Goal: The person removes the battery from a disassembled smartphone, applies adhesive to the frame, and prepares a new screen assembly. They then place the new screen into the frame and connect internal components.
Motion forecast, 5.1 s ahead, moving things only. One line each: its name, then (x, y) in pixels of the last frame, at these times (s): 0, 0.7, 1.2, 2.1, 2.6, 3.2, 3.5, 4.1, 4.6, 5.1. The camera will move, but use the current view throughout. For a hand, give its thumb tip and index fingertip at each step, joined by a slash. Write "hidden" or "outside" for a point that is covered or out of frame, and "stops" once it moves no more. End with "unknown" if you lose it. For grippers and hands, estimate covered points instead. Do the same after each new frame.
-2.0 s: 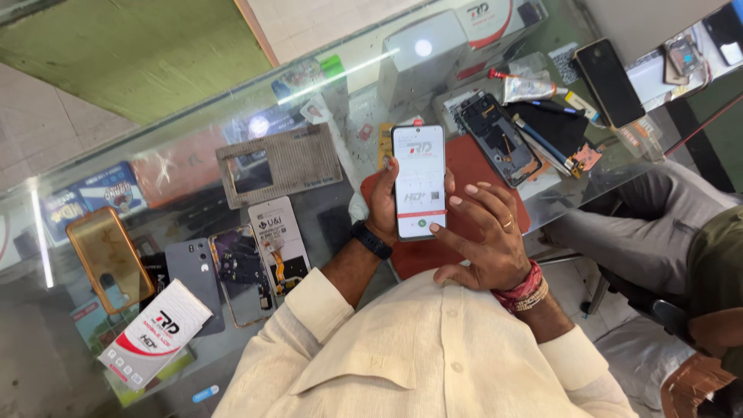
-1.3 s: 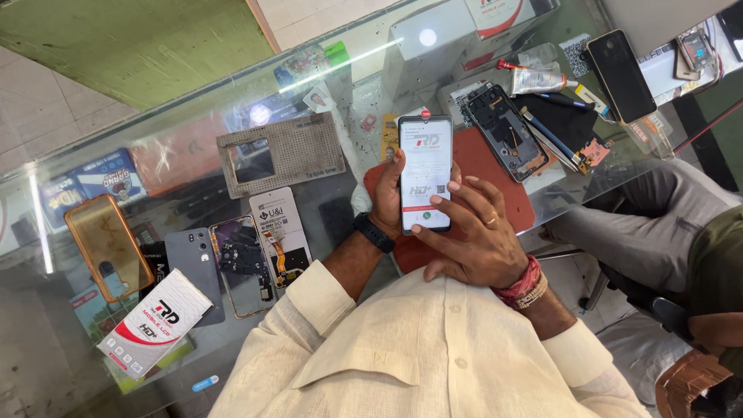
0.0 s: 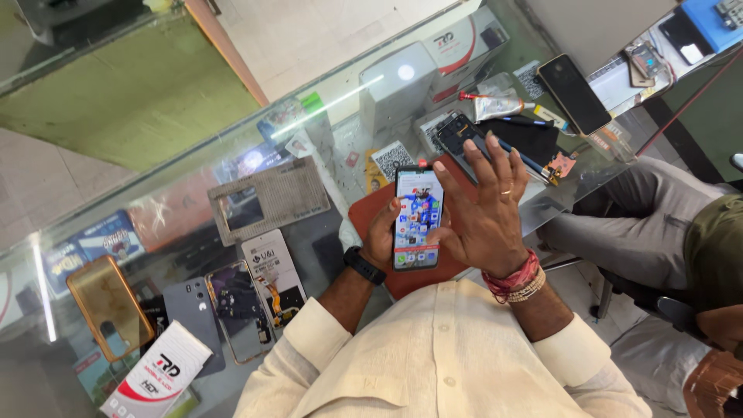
smartphone frame with exposed circuitry: (418, 218) (417, 218) (416, 216) (417, 222) (422, 241) (400, 248) (399, 248) (411, 269) (411, 275) (393, 258)
yellow-edged phone battery: hidden hidden hidden hidden (427, 257) (403, 264) (402, 264) (411, 284) (411, 291) (396, 276)
left hand: (391, 197)/(436, 199) (390, 197)/(434, 194) (388, 195)/(437, 196) (413, 199)/(413, 198) (381, 224)/(432, 218) (372, 232)/(418, 241) (373, 232)/(420, 238) (393, 248)/(430, 260) (394, 255)/(433, 257) (372, 250)/(413, 234)
right hand: (425, 234)/(439, 167) (441, 255)/(445, 208) (438, 252)/(444, 202) (425, 252)/(427, 225) (444, 276)/(429, 260) (427, 230)/(431, 213) (418, 229)/(423, 215) (450, 249)/(445, 248) (446, 256)/(448, 256) (408, 276)/(421, 271)

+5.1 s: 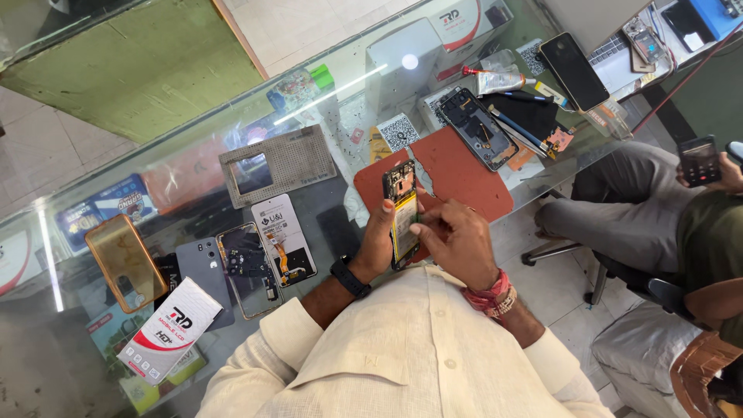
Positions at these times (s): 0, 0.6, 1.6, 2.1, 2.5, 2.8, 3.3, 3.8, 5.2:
smartphone frame with exposed circuitry: (402, 212) (365, 203) (196, 212) (228, 197) (328, 202) (352, 202) (392, 225) (396, 227) (406, 232)
yellow-edged phone battery: (405, 226) (443, 202) (345, 231) (336, 237) stops
left hand: (383, 202)/(420, 192) (331, 189)/(384, 174) (143, 239)/(206, 168) (174, 219)/(245, 160) (280, 194)/(352, 170) (306, 186)/(378, 172) (362, 206)/(410, 211) (373, 209)/(416, 214) (386, 213)/(424, 219)
right hand: (416, 228)/(428, 223) (475, 205)/(474, 209) (367, 226)/(367, 226) (392, 218)/(391, 212) (448, 203)/(451, 199) (433, 216)/(432, 203) (411, 210)/(412, 205) (413, 214)/(419, 214) (420, 209)/(430, 223)

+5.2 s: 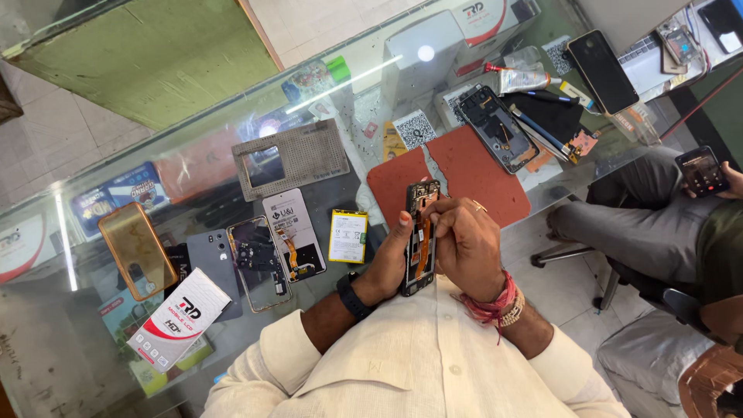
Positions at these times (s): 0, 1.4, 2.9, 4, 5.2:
smartphone frame with exposed circuitry: (420, 236) (405, 202) (540, 176) (516, 158) (502, 163)
orange-backed replacement screen: hidden (381, 204) (400, 215) (443, 202) (438, 218)
left hand: (400, 215)/(438, 222) (369, 222)/(413, 176) (393, 202)/(411, 192) (428, 193)/(416, 170) (496, 160)/(484, 133)
right hand: (436, 214)/(446, 229) (409, 251)/(437, 204) (531, 226)/(546, 179) (534, 176)/(516, 158) (519, 188)/(542, 171)

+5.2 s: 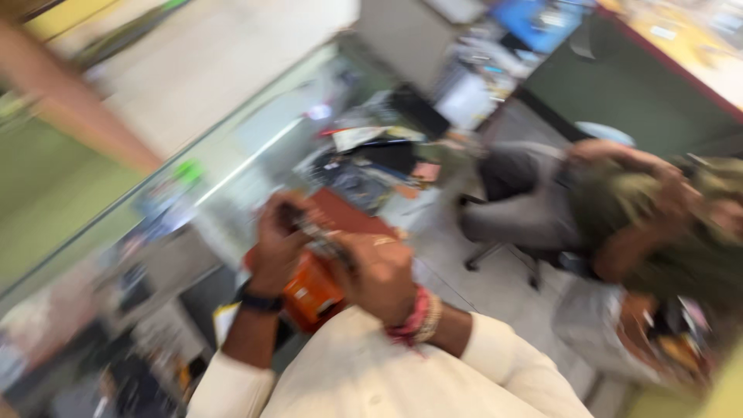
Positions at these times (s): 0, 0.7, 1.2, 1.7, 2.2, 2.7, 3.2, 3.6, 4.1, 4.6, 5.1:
left hand: (320, 228)/(304, 207) (308, 233)/(305, 215) (302, 231)/(298, 219) (314, 231)/(306, 225) (320, 228)/(310, 219) (302, 227)/(303, 181) (300, 219)/(303, 192) (302, 217)/(307, 211) (307, 215)/(308, 209) (294, 224)/(299, 181) (298, 218)/(302, 182)
right hand: (326, 255)/(335, 236) (323, 261)/(329, 241) (313, 255)/(330, 244) (313, 260)/(337, 258) (322, 243)/(332, 250) (309, 239)/(316, 223) (301, 239)/(307, 228) (306, 240)/(305, 228) (312, 236)/(308, 227) (283, 271)/(308, 221) (310, 252)/(314, 239)

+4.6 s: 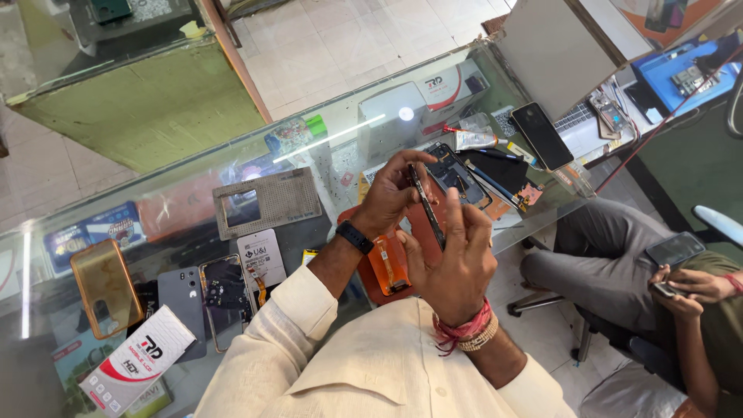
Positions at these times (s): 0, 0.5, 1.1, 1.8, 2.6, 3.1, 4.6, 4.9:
left hand: (417, 195)/(430, 159) (420, 191)/(429, 161) (428, 184)/(425, 171) (429, 180)/(420, 161) (439, 194)/(435, 184) (417, 189)/(426, 142) (422, 167)/(431, 146) (427, 172)/(440, 149)
right hand: (404, 232)/(451, 192) (426, 225)/(436, 214) (436, 214)/(450, 214) (430, 217)/(475, 189) (443, 206)/(453, 211) (406, 233)/(456, 189) (432, 215)/(440, 191) (430, 223)/(434, 196)

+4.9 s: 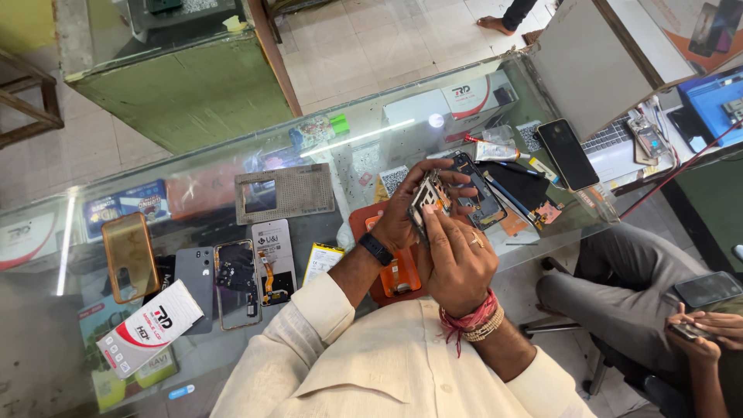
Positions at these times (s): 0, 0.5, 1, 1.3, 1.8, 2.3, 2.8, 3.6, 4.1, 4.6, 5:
smartphone frame with exposed circuitry: (431, 206) (409, 198) (437, 189) (429, 195) (433, 211) (436, 213) (439, 214) (441, 209) (446, 210) (443, 206) (413, 237)
left hand: (430, 181)/(447, 160) (418, 182)/(449, 181) (401, 171)/(410, 144) (420, 186)/(414, 153) (425, 192)/(428, 165) (428, 188)/(430, 172) (431, 187)/(434, 172) (437, 198)/(431, 180) (443, 199)/(438, 188) (415, 188)/(415, 178) (385, 221)/(395, 206)
right hand: (425, 231)/(430, 205) (443, 220)/(450, 201) (461, 214)/(465, 214) (447, 219)/(453, 218) (436, 227)/(442, 220) (441, 225)/(447, 219) (444, 222)/(449, 219) (441, 215)/(462, 232) (451, 213)/(472, 229) (457, 215)/(474, 216) (442, 256)/(439, 252)

